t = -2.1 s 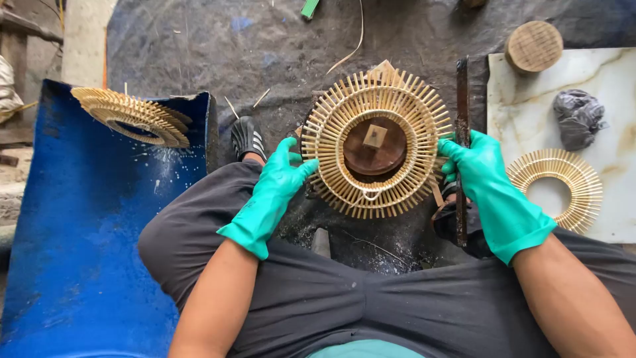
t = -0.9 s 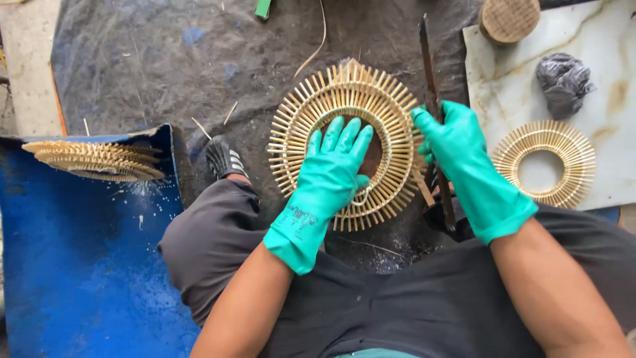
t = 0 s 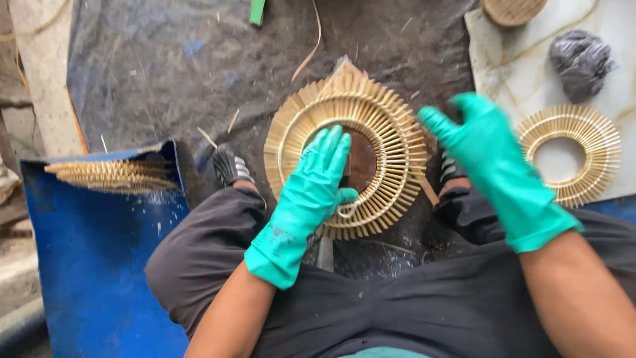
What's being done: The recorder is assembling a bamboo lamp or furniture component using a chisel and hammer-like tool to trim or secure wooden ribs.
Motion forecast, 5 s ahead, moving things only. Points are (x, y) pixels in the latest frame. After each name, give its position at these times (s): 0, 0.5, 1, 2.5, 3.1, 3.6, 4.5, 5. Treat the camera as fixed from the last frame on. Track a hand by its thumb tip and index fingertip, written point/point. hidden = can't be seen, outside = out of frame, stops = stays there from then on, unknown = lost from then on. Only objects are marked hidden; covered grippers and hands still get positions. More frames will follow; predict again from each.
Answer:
large spoked bamboo ring: (345, 156) (336, 158) (342, 155) (338, 171) (334, 163) (329, 167) (330, 162) (333, 163)
long flat metal blade: (407, 115) (404, 110) (425, 108) (417, 101) (375, 91) (374, 99) (505, 120) (428, 258)
brown wooden disc with square peg: (350, 162) (342, 159) (348, 158) (339, 171) (341, 169) (339, 169) (329, 156) (332, 157)
left hand: (355, 199)/(346, 139) (360, 188)/(325, 141) (359, 190)/(330, 142) (344, 201)/(328, 161) (348, 200)/(333, 138) (347, 199)/(331, 136) (346, 188)/(314, 143) (340, 194)/(323, 143)
right hand: (423, 115)/(446, 107) (379, 141)/(415, 116) (394, 120)/(424, 111) (385, 123)/(421, 118) (349, 134)/(394, 109) (346, 131)/(376, 121) (524, 105)/(503, 95) (415, 223)/(405, 203)

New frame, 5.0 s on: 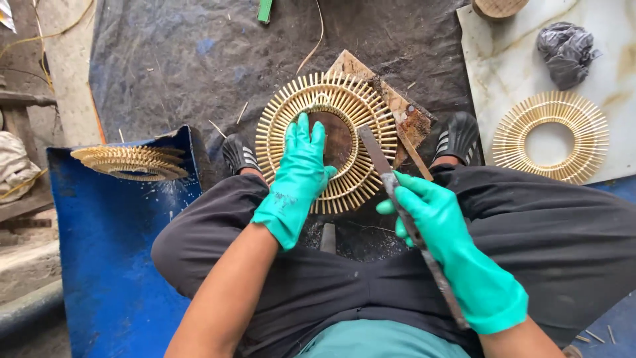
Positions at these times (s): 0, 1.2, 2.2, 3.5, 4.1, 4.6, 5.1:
long flat metal blade: (410, 225) (430, 221) (414, 225) (431, 229) (425, 229) (427, 239) (409, 221)
left hand: (334, 173)/(317, 123) (327, 175)/(320, 125) (322, 163)/(317, 115) (333, 166)/(328, 117) (339, 159)/(330, 112) (334, 164)/(337, 118) (345, 166)/(325, 118)
right hand: (398, 190)/(391, 175) (427, 189)/(421, 176) (404, 192)/(395, 181) (432, 194)/(422, 181) (420, 193)/(413, 180) (425, 203)/(415, 193) (408, 184)/(402, 174)

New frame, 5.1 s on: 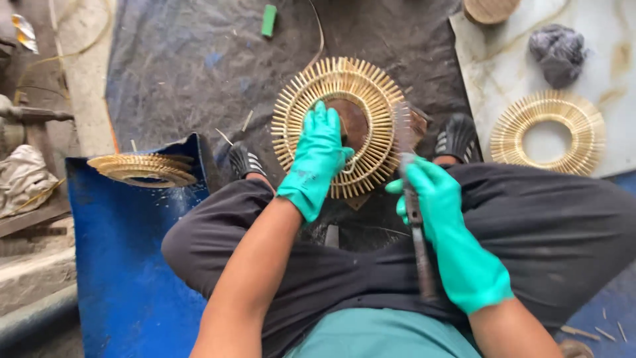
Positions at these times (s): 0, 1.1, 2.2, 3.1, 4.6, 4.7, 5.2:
long flat metal blade: (413, 204) (430, 223) (441, 232) (438, 253) (404, 205) (411, 215) (426, 220)
brown wooden disc with square peg: (343, 126) (342, 135) stops
left hand: (349, 157)/(328, 112) (348, 161)/(337, 113) (349, 160)/(345, 116) stops
right hand: (410, 167)/(404, 160) (427, 186)/(419, 177) (432, 188)/(423, 181) (426, 201)/(416, 196) (410, 170)/(406, 164) (405, 176)/(398, 171) (437, 182)/(428, 179)

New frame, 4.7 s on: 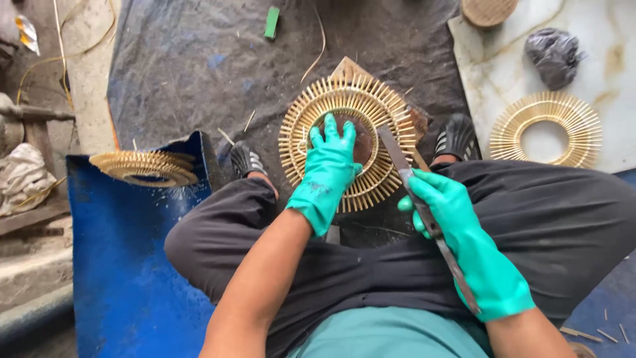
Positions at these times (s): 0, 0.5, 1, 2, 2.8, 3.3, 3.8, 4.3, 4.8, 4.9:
long flat metal blade: (427, 219) (442, 224) (436, 200) (427, 226) (425, 187) (429, 121) (345, 52) stops
left hand: (359, 171)/(349, 121) (357, 171)/(348, 123) (359, 173)/(334, 127) (360, 171)/(329, 130) (355, 171)/(326, 128) (310, 149)/(294, 131) (301, 152)/(294, 138) (322, 131)/(317, 117) (318, 141)/(304, 123) (325, 150)/(310, 125)
right hand: (412, 180)/(404, 174) (443, 186)/(434, 182) (433, 172)/(425, 161) (425, 190)/(419, 182) (403, 159)/(394, 156) (426, 119)/(432, 94) (426, 92)/(432, 92) (341, 120)/(364, 125) (342, 107)/(374, 117) (344, 115)/(370, 118)

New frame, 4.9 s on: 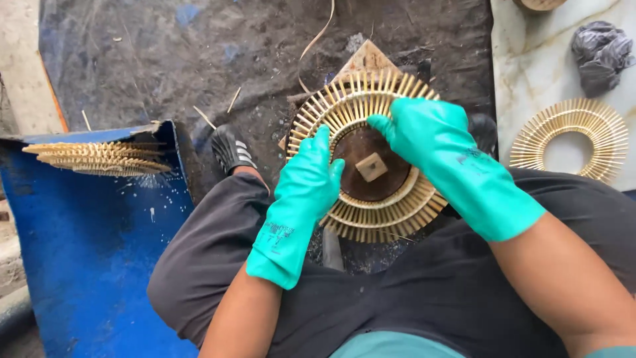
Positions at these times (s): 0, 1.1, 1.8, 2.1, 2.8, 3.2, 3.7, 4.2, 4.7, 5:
large spoked bamboo ring: (370, 156) (377, 142) (357, 155) (349, 159) (351, 152) (345, 149) (347, 152) (354, 156) (342, 161) (349, 156)
brown wooden disc with square peg: (372, 164) (375, 150) (356, 162) (351, 165) (344, 160) (342, 155) (342, 159) (350, 162) (343, 169) (343, 169)
left hand: (341, 165)/(323, 129) (351, 176)/(318, 134) (343, 135)/(333, 114) (346, 122)/(330, 118) (309, 127)/(303, 117) (309, 147)/(301, 107) (295, 161)/(297, 129) (314, 147)/(315, 122) (273, 153)/(247, 136) (266, 151)/(263, 143)
right hand: (373, 124)/(404, 130) (360, 109)/(393, 110) (398, 101)/(425, 110) (355, 125)/(374, 129) (391, 73)/(408, 80) (348, 119)/(378, 123) (373, 68)/(393, 72) (366, 125)/(393, 131) (491, 63)/(511, 74) (440, 154)/(454, 125)

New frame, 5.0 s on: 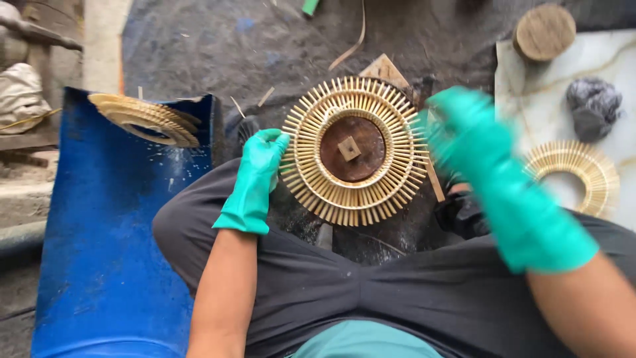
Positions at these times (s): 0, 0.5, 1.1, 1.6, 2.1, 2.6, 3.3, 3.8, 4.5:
large spoked bamboo ring: (354, 151) (382, 118) (353, 142) (350, 143) (354, 156) (357, 153) (361, 142) (364, 140) (364, 154)
brown wooden disc with square peg: (351, 148) (351, 148) (351, 148) (351, 148) (362, 159) (355, 149) (356, 147) (361, 144) (359, 157)
left hand: (286, 136)/(284, 132) (284, 133)/(271, 109) (300, 141)/(294, 130) (363, 174)/(365, 112) (360, 189)/(364, 132) (349, 153)/(348, 136) (284, 120)/(295, 125) (314, 118)/(296, 98) (304, 148)/(296, 151)
right hand: (421, 124)/(432, 103) (446, 151)/(438, 134) (397, 134)/(402, 129) (395, 129)/(398, 127) (398, 144)/(404, 137) (474, 125)/(484, 117) (424, 127)/(415, 133) (441, 138)/(440, 152) (425, 135)/(424, 149)

